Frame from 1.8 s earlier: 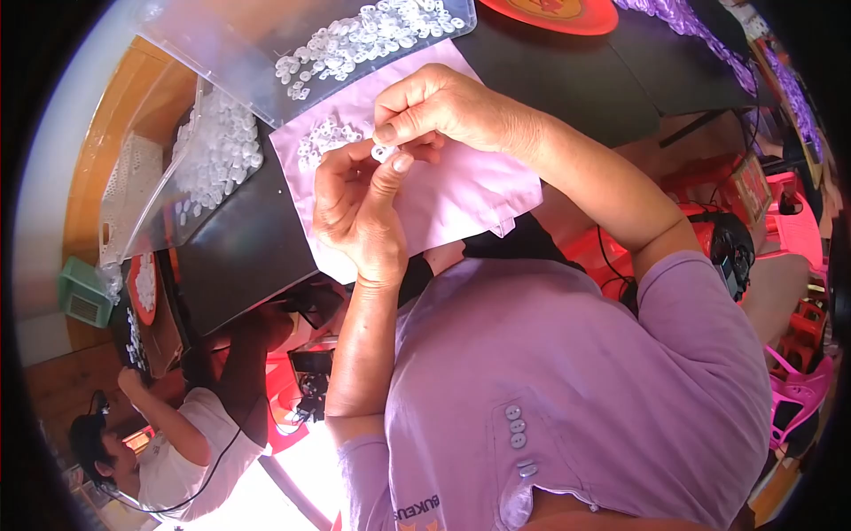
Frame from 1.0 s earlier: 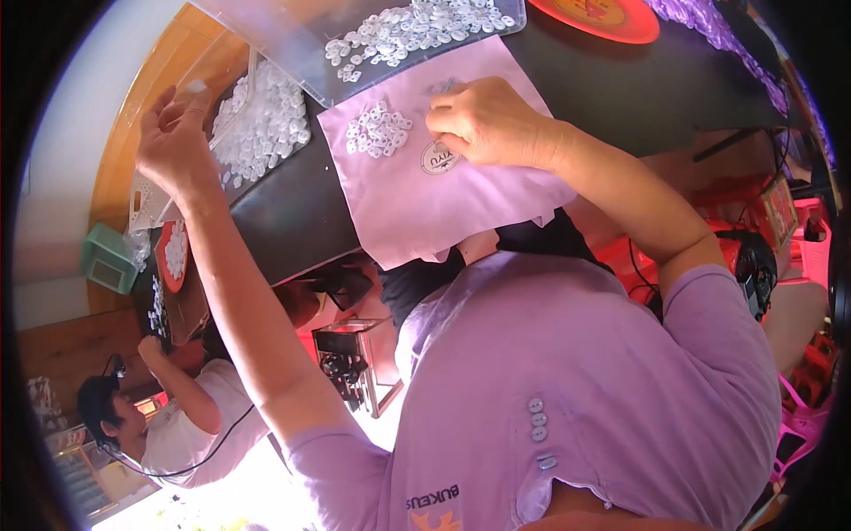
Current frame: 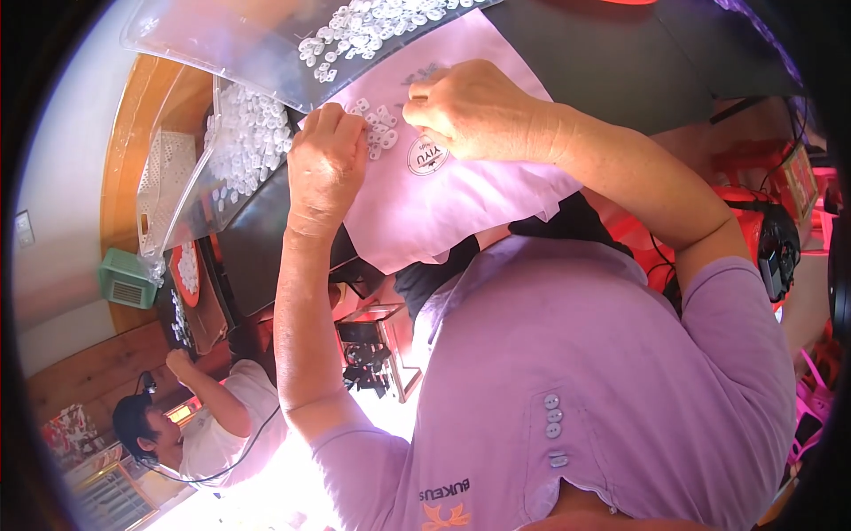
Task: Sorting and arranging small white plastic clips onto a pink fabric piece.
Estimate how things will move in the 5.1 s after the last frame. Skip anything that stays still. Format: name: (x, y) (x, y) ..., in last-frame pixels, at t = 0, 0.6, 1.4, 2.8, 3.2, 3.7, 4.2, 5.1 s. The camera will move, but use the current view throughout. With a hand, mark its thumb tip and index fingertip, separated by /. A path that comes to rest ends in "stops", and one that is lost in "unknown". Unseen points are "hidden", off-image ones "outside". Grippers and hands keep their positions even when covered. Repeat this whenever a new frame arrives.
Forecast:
clear plastic bin of white clips: (312, 24) (312, 24) outside (307, 10) (307, 10) (307, 10) (307, 10) (320, 1)
small white plastic clip: hidden (399, 104) hidden (399, 103) (399, 110) (401, 112) (407, 118) (413, 118)
left hand: (362, 132)/(358, 128) (383, 104)/(397, 103) (380, 62)/(362, 66) (393, 109)/(406, 111) (392, 118)/(400, 119) (395, 121)/(402, 118) (406, 122)/(410, 121) (411, 121)/(418, 126)
right hand: (432, 127)/(436, 121) (416, 99)/(406, 90) (445, 22)/(453, 23) (410, 88)/(412, 89) (419, 98)/(422, 93) (423, 100)/(426, 92) (435, 106)/(429, 100) outside

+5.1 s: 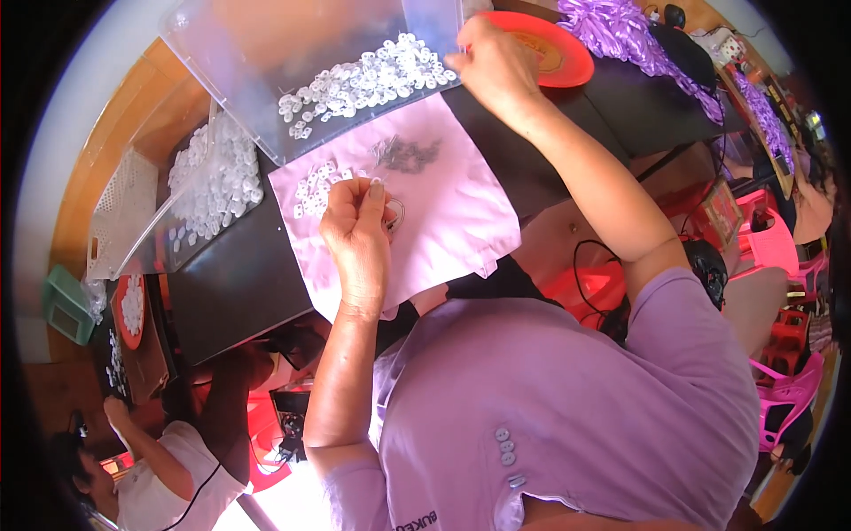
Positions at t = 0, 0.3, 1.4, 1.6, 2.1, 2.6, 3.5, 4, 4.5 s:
clear plastic bin of white clips: (319, 60) (321, 54) (316, 70) (317, 70) (321, 67) (329, 77) stops
small white plastic clip: (376, 182) (388, 182) (388, 179) (388, 178) (386, 176) (410, 178) (421, 188) (428, 186) (467, 214)
left hand: (375, 184)/(379, 190) (385, 183)/(388, 189) (390, 182)/(392, 188) (389, 180)/(390, 188) (387, 177)/(390, 184) (406, 182)/(407, 186) (421, 194)/(421, 194) (427, 192)/(425, 195) (457, 221)/(454, 214)
right hand: (450, 53)/(465, 48) (430, 28)/(430, 1) (435, 25)/(436, 15) (434, 22)/(432, 13) (447, 33)/(460, 16) (378, 103)/(384, 101) (355, 129)/(357, 124) (337, 159)/(338, 150) (339, 184)/(343, 175)

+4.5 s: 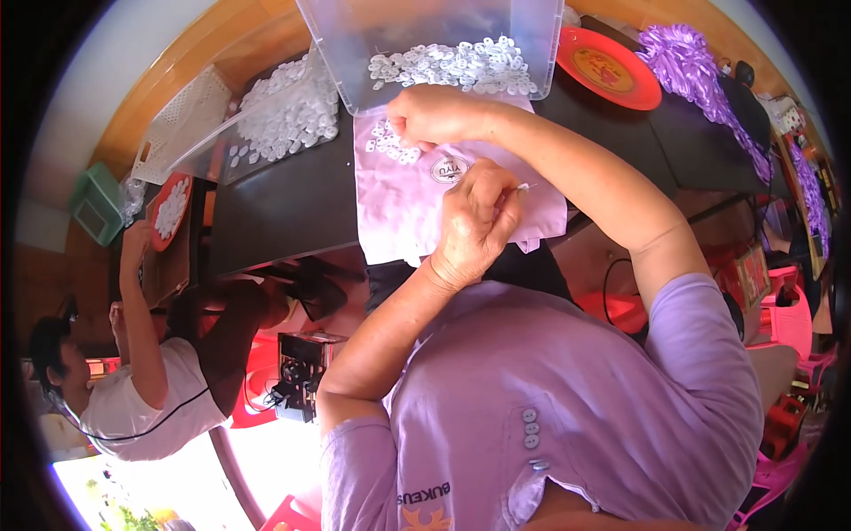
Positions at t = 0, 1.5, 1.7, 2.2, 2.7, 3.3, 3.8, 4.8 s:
small white plastic clip: (523, 187) (460, 135) (462, 138) (463, 140) (463, 138) (463, 167) (456, 181) (474, 188)
white plastic clip half: hidden (475, 123) (475, 125) (476, 127) (470, 131) (464, 160) (456, 178) (473, 184)
left hand: (512, 192)/(511, 184) (458, 139)/(460, 144) (459, 140)/(461, 145) (461, 142)/(463, 147) (465, 143)/(463, 142) (482, 180)/(456, 151) (479, 194)/(444, 167) (490, 203)/(453, 170)
right hand: (409, 140)/(414, 134) (484, 122)/(482, 129) (485, 123)/(485, 129) (485, 126)/(487, 133) (477, 132)/(475, 137) (472, 156)/(473, 172) (464, 178)/(469, 194) (481, 176)/(487, 199)

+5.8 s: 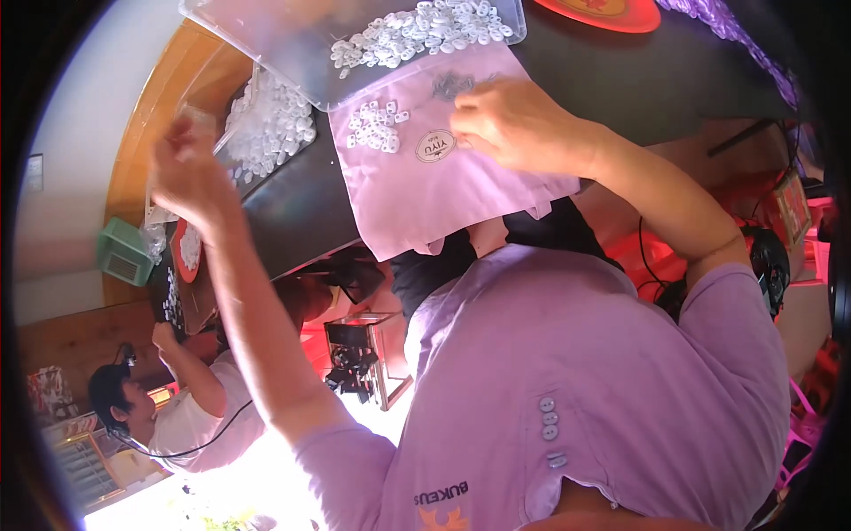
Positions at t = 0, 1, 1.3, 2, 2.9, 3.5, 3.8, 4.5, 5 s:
handful of white plastic clip pieces: (376, 126) (356, 148) hidden hidden hidden (336, 173) stops
left hand: (207, 130)/(193, 127) (366, 215)/(374, 201) (344, 206)/(354, 191) (311, 125)/(324, 114) (308, 134)/(322, 105) (311, 163)/(321, 149) stops
right hand: (461, 139)/(459, 132) (355, 161)/(350, 129) (349, 154)/(347, 130) (325, 73)/(350, 86) (266, 153)/(279, 138) (365, 124)/(355, 116) (367, 120)/(361, 114) (375, 164)/(387, 147) (400, 173)/(393, 165)

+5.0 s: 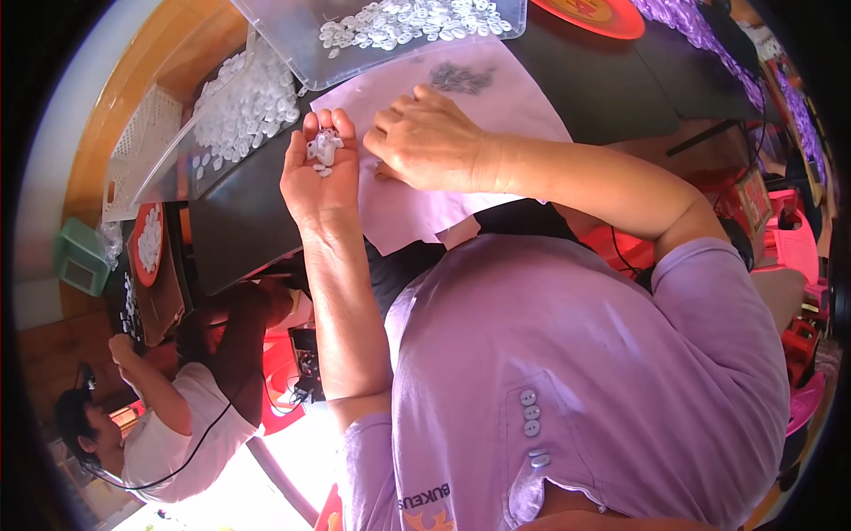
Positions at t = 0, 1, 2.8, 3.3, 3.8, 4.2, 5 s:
handful of white plastic clip pieces: (323, 149) (307, 136) hidden hidden hidden hidden hidden
left hand: (295, 136)/(306, 121) (287, 116)/(290, 100) outside outside outside outside (383, 122)/(363, 99)
right hand: (395, 153)/(388, 144) (331, 136)/(316, 129) (431, 152)/(416, 168) (441, 137)/(428, 151) (454, 149)/(437, 162) (435, 187)/(417, 187) (526, 12)/(530, 4)

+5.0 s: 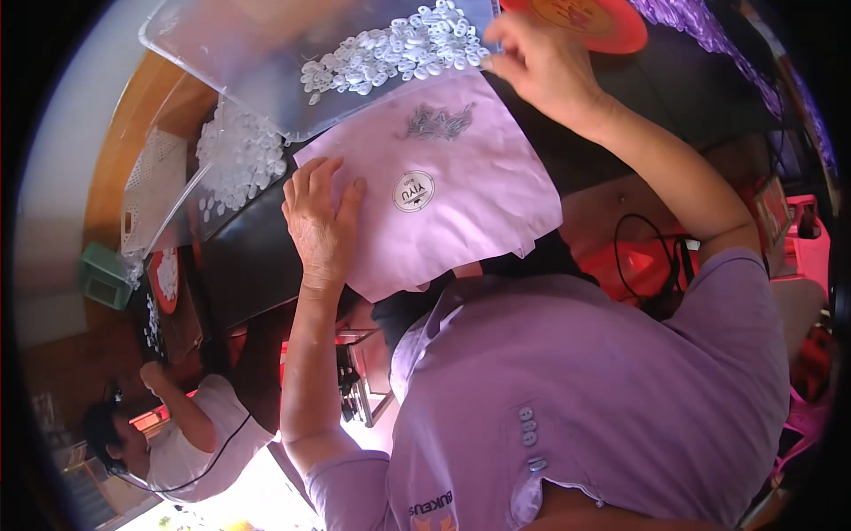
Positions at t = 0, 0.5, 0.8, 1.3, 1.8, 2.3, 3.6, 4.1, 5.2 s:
pink fabric bag: (428, 183) (428, 183) (428, 183) (428, 183) (428, 183) (437, 179) (438, 170) stops
left hand: (360, 185)/(340, 163) (379, 154)/(362, 131) (380, 127)/(379, 112) (384, 123)/(393, 111) (373, 147)/(382, 128) (398, 157)/(382, 129) (402, 147)/(384, 129) (403, 146)/(387, 130) (365, 141)/(359, 139)
right hand: (494, 53)/(498, 43) outside outside outside (455, 3)/outside outside (484, 5)/outside (435, 56)/(432, 56) (448, 50)/(441, 47)

